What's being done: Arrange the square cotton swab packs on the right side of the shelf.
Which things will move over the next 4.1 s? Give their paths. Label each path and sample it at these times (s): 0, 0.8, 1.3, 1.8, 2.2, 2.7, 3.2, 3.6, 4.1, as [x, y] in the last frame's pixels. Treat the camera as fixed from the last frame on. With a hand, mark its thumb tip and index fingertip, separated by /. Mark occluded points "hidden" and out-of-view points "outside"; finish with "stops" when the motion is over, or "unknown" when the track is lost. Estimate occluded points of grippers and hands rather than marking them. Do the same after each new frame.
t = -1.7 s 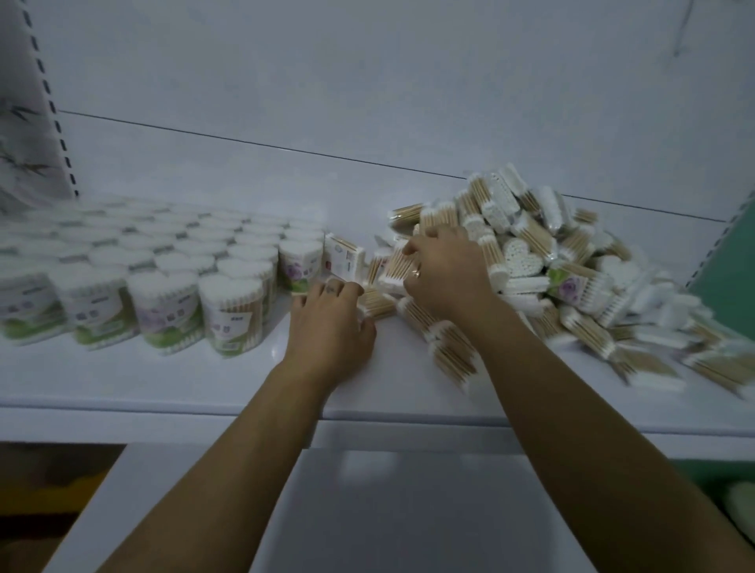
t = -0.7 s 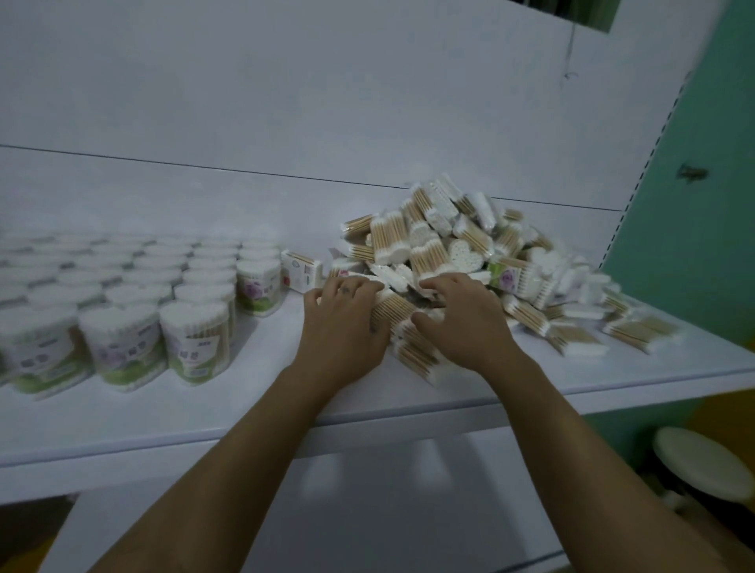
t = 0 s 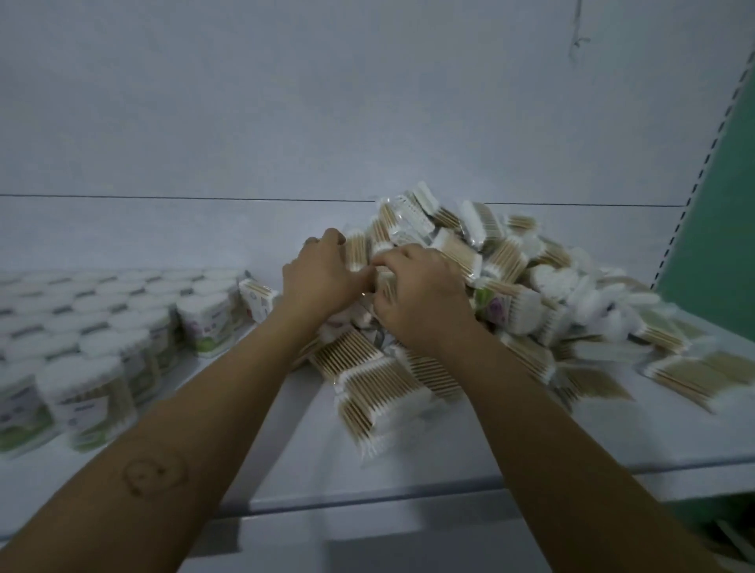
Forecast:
heart-shaped cotton swab tub: [386, 285] [181, 310] [179, 347] [178, 352] [183, 346] [185, 346] [182, 343] [190, 344] [200, 346]
heart-shaped cotton swab tub: [355, 250] [355, 250] [355, 250] [355, 250] [355, 250] [355, 250] [355, 250] [373, 270] [395, 295]
left hand: [379, 262]/[341, 241] [158, 261]/[142, 259] [103, 361]/[102, 336] [101, 395]/[85, 375] [103, 410]/[94, 375] [98, 408]/[87, 374] [118, 408]/[106, 362] [247, 325]/[240, 304] [375, 324]/[358, 283]
right hand: [378, 290]/[377, 267] [158, 305]/[183, 263] [162, 362]/[193, 305] [183, 365]/[189, 321] [168, 354]/[188, 323] [180, 361]/[184, 317] [170, 369]/[183, 307] [291, 304]/[296, 263] [425, 339]/[400, 300]

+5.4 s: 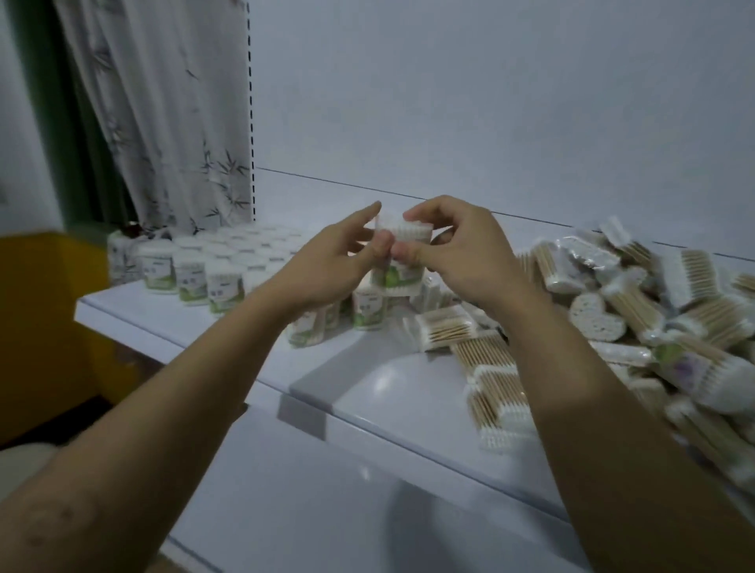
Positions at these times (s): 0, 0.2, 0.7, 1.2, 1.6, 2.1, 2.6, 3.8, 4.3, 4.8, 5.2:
heart-shaped cotton swab tub: [401, 254] [369, 278] [355, 314] [354, 315] [352, 310] [354, 309] stops
heart-shaped cotton swab tub: [527, 273] [527, 273] [527, 273] [527, 273] [527, 273] [527, 273] [527, 273] [598, 287] [512, 259] [380, 293] [347, 334]
left hand: [392, 231]/[381, 203] [322, 264]/[316, 240] [322, 322]/[308, 287] [319, 327]/[310, 296] [319, 327]/[310, 295] [364, 301]/[362, 272] [529, 295]/[519, 264] [633, 291]/[601, 257] [547, 203]/[527, 216] [324, 264]/[331, 251] [311, 329]/[313, 285]
right hand: [388, 245]/[405, 218] [358, 271]/[375, 239] [353, 315]/[362, 277] [351, 328]/[357, 293] [348, 329]/[357, 288] [388, 298]/[399, 248] [580, 310]/[576, 266] [600, 340]/[628, 266] [492, 277]/[512, 213] [359, 297]/[367, 252] [314, 335]/[328, 296]

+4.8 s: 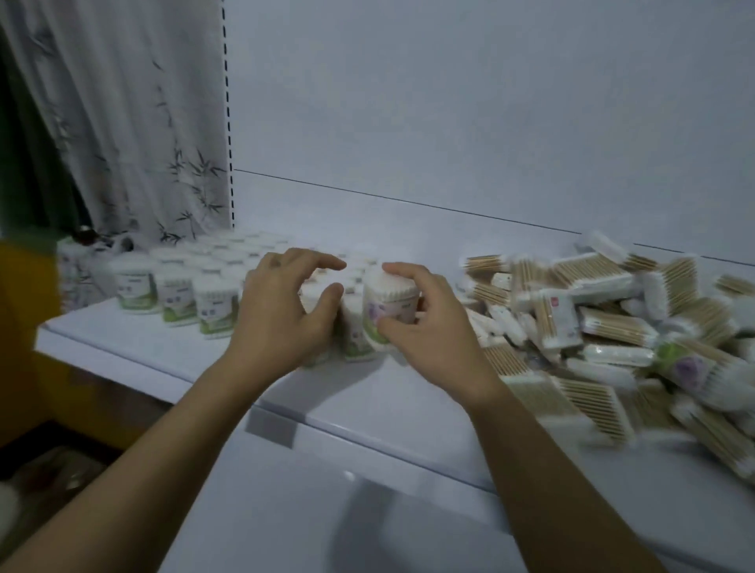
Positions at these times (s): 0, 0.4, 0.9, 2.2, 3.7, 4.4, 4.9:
heart-shaped cotton swab tub: [390, 307] [361, 352] [362, 346] [367, 337] [349, 356] stops
square cotton swab pack: hidden hidden hidden hidden [542, 207] [632, 240] [632, 240]
left hand: [339, 283]/[343, 267] [321, 349]/[319, 302] [322, 362]/[329, 305] [340, 362]/[335, 307] [472, 249]/[463, 230] [477, 284]/[464, 263] [468, 308]/[452, 277]
right hand: [376, 316]/[382, 268] [328, 357]/[340, 314] [344, 353]/[354, 316] [335, 344]/[373, 290] [543, 204]/[548, 194] [545, 244]/[541, 227] [481, 273]/[474, 252]

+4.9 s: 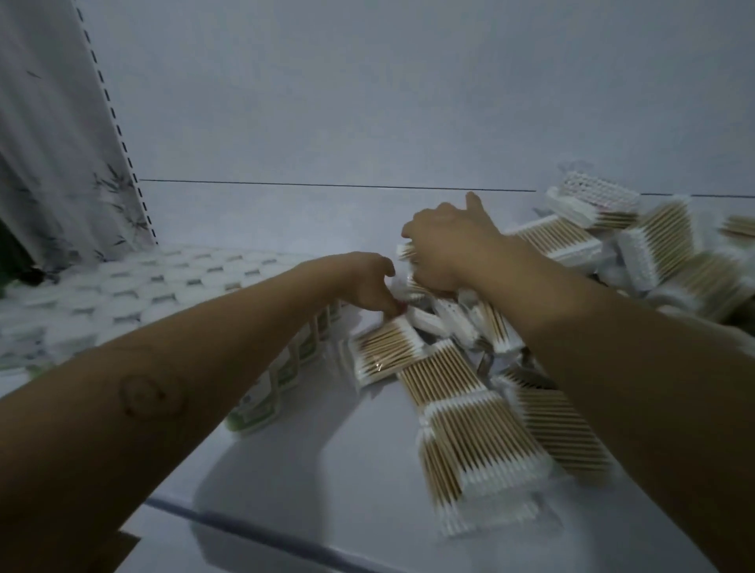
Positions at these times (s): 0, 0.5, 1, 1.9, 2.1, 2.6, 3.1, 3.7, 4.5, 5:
heart-shaped cotton swab tub: [462, 267] [462, 267] [462, 267] [462, 267] [462, 267] [478, 274] [494, 291] [413, 196] [352, 244] [346, 271]
square cotton swab pack: [433, 251] [441, 254] [449, 258] [467, 219] [464, 222] hidden hidden hidden hidden hidden
square cotton swab pack: hidden [397, 292] [417, 286] [398, 287] [388, 289] hidden hidden hidden hidden hidden
left hand: [408, 308]/[393, 269] [398, 303]/[386, 286] [401, 291]/[394, 257] [416, 272]/[396, 274] [421, 238]/[422, 203] [468, 290]/[471, 246] [467, 309]/[468, 264] [398, 189]/[387, 193] [300, 258]/[316, 244] [325, 271]/[337, 263]
right hand: [414, 262]/[408, 237] [424, 264]/[400, 251] [462, 248]/[444, 242] [472, 205]/[470, 208] [466, 210]/[465, 204] [475, 280]/[485, 239] [504, 319]/[495, 245] [398, 238]/[447, 165] [357, 248]/[380, 215] [341, 282]/[367, 262]

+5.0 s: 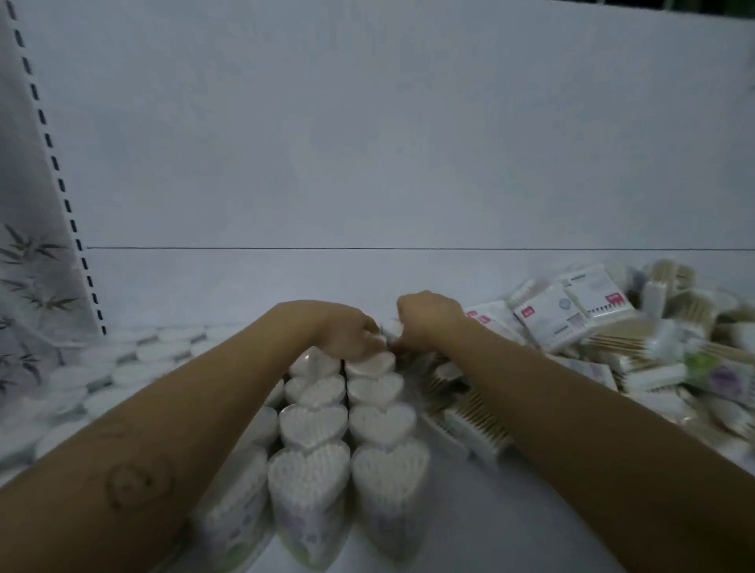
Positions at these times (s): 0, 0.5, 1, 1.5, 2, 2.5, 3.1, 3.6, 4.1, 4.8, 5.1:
heart-shaped cotton swab tub: hidden hidden hidden hidden outside outside outside outside [474, 332] [416, 349] [405, 356]
square cotton swab pack: [633, 484] [633, 484] [633, 484] [633, 484] [626, 474] [666, 454] [726, 473] [700, 469] stops
square cotton swab pack: hidden hidden [476, 346] [582, 390] [582, 378] stops
left hand: [387, 340]/[377, 328] [385, 342]/[378, 324] [475, 367]/[467, 336] [634, 430]/[594, 389] [622, 471]/[584, 439] [663, 490]/[616, 435] [754, 456]/[686, 429] outside/[700, 295] [419, 345]/[403, 314] [384, 354]/[382, 332] [384, 359]/[385, 340]
right hand: [387, 347]/[404, 323] [408, 339]/[395, 320] [502, 363]/[480, 317] [657, 426]/[625, 379] [640, 502]/[612, 448] [683, 491]/[677, 443] [733, 403]/outside outside [459, 323]/[460, 274] [416, 353]/[412, 318] [404, 364]/[395, 328]

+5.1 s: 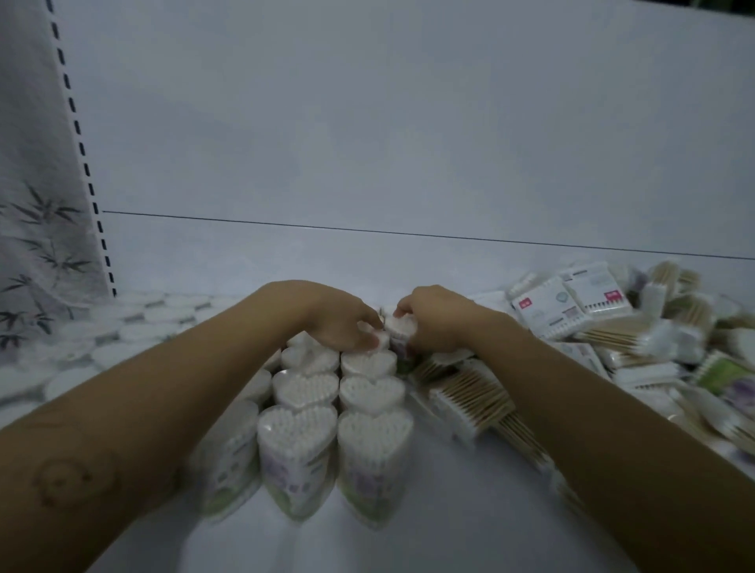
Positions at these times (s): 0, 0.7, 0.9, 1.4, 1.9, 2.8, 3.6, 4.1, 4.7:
heart-shaped cotton swab tub: [401, 337] [407, 335] [416, 341] [416, 341] [416, 341] hidden hidden hidden hidden
heart-shaped cotton swab tub: [728, 380] [728, 380] [728, 380] [735, 382] [743, 384] [562, 304] [418, 340] [423, 360] [414, 358]
left hand: [380, 335]/[383, 319] [397, 333]/[397, 312] [442, 319]/[440, 294] [739, 391]/[708, 345] outside [633, 334]/[555, 261] [418, 365]/[391, 326] [422, 371]/[394, 335] [415, 348]/[410, 323]
right hand: [399, 344]/[394, 309] [402, 347]/[405, 306] [451, 329]/[453, 269] [742, 389]/[734, 322] outside [592, 298]/[589, 256] [419, 343]/[423, 305] [419, 369]/[420, 336] [419, 363]/[402, 331]

